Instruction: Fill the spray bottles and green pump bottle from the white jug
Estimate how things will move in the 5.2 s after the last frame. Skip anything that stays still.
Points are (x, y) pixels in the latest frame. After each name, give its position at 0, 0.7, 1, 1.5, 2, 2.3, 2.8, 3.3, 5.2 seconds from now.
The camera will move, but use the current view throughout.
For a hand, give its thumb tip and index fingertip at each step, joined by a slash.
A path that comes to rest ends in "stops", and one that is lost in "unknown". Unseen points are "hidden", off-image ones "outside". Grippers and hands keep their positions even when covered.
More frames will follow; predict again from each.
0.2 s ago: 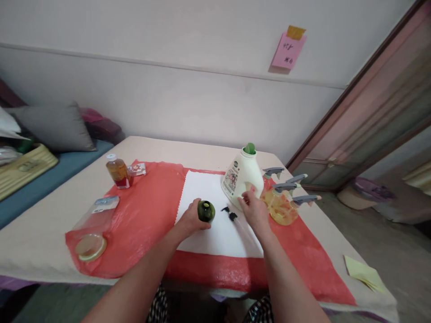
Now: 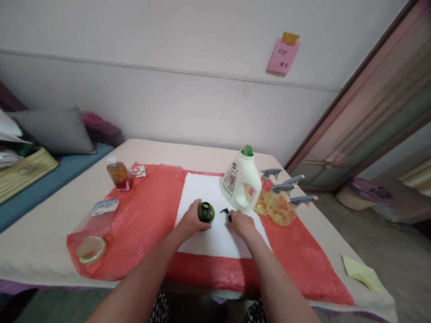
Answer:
dark green round bottle: (205, 214) (220, 217) (223, 213) (227, 211) (231, 210) (232, 210) (230, 212) (228, 215) (271, 223)
black pump head with tube: (229, 215) (251, 190) (243, 192) (234, 196) (235, 195) (238, 192) (238, 193) (237, 194) (286, 211)
left hand: (209, 226)/(203, 201) (221, 228)/(217, 207) (224, 223)/(219, 203) (231, 221)/(222, 198) (235, 222)/(225, 200) (235, 221)/(226, 200) (237, 223)/(227, 201) (238, 221)/(226, 199) (220, 221)/(214, 214)
right hand: (229, 218)/(231, 215) (240, 192)/(245, 186) (234, 196)/(238, 188) (233, 203)/(230, 193) (235, 199)/(230, 190) (233, 200)/(233, 190) (234, 202)/(229, 193) (234, 203)/(229, 195) (289, 210)/(303, 203)

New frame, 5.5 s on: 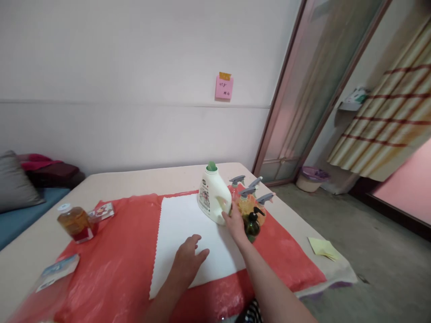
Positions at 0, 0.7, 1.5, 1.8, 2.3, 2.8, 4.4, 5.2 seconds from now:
white jug with green spout: (214, 196) (206, 206) (199, 209) (203, 208) (202, 210) (203, 202) (199, 203) (199, 210)
left hand: (205, 248)/(203, 239) (204, 222)/(199, 223) (185, 221)/(182, 215) (185, 217)/(183, 210) (186, 216)/(184, 212) (201, 221)/(196, 225) (206, 226)/(203, 224) (195, 314)/outside
right hand: (224, 211)/(226, 202) (198, 233)/(194, 232) (220, 222)/(221, 206) (219, 220)/(223, 197) (214, 220)/(218, 199) (212, 220)/(213, 201) (208, 235)/(206, 228) (260, 278)/(255, 285)

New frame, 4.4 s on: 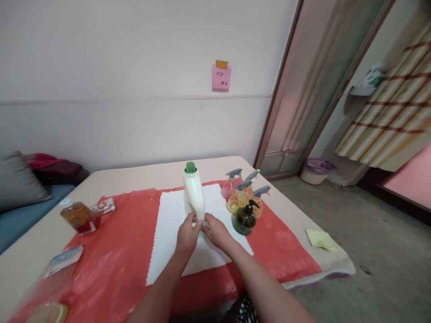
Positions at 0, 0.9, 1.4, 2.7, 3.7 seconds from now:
left hand: (200, 219)/(198, 217) (186, 300)/(188, 309) (186, 306)/(187, 316) (186, 310)/(160, 273) (203, 308)/(191, 269)
right hand: (203, 228)/(201, 221) (248, 268)/(245, 275) (251, 263)/(252, 291) (235, 287)/(232, 246) (240, 202)/(242, 203)

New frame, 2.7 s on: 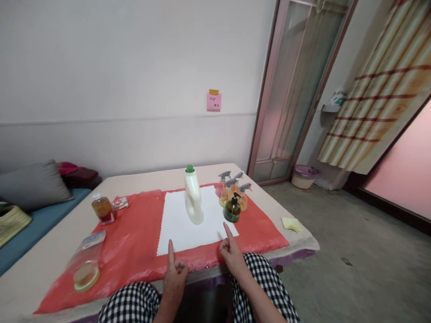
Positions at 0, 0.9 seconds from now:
left hand: (188, 262)/(169, 243) (200, 266)/(191, 244)
right hand: (222, 249)/(221, 224) (228, 195)/(231, 196)

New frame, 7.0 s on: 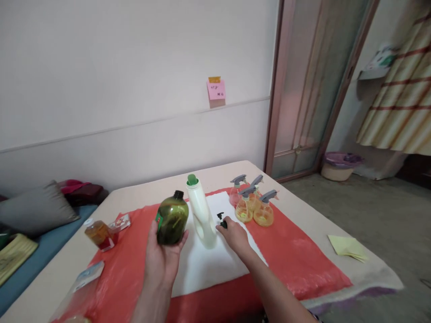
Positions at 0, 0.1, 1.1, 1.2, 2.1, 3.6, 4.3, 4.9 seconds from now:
dark green round bottle: (172, 221) (175, 212) (176, 193) (175, 192) (181, 188) (187, 173) (170, 204) (159, 217)
black pump head with tube: (222, 221) (223, 225) (229, 231) (229, 231) (229, 231) hidden (223, 225) (222, 229)
left hand: (156, 219)/(165, 214) (160, 210)/(169, 206) (183, 197)/(162, 189) (183, 196)/(163, 187) (188, 194)/(168, 176) (195, 169)/(180, 159) (161, 203)/(163, 200) (151, 223)/(154, 210)
right hand: (219, 226)/(222, 226) (222, 231)/(225, 228) (206, 233)/(205, 229) (205, 233)/(204, 232) (197, 242)/(197, 238) (221, 218)/(221, 225) (229, 227)/(224, 227) (230, 228)/(228, 229)

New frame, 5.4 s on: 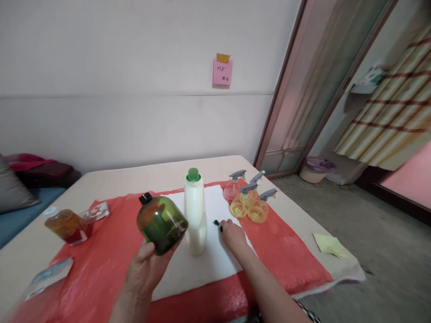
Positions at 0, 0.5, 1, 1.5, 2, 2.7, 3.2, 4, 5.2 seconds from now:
dark green round bottle: (162, 224) (195, 261) (218, 268) (216, 263) (212, 258) (210, 254) (212, 257) (214, 254) (189, 238)
black pump head with tube: (219, 225) (238, 204) (267, 199) (242, 209) (223, 220) (220, 220) (223, 220) (226, 223) (190, 207)
left hand: (153, 237)/(156, 210) (190, 282)/(198, 234) (219, 287)/(214, 243) (218, 280)/(211, 240) (216, 272)/(208, 236) (216, 266)/(206, 232) (217, 270)/(206, 232) (220, 271)/(209, 225) (194, 254)/(180, 217)
right hand: (227, 229)/(223, 228) (236, 210)/(236, 208) (262, 203)/(263, 200) (239, 216)/(239, 205) (222, 233)/(218, 218) (211, 231)/(221, 222) (220, 233)/(226, 224) (222, 233)/(217, 221) (218, 225)/(211, 209)

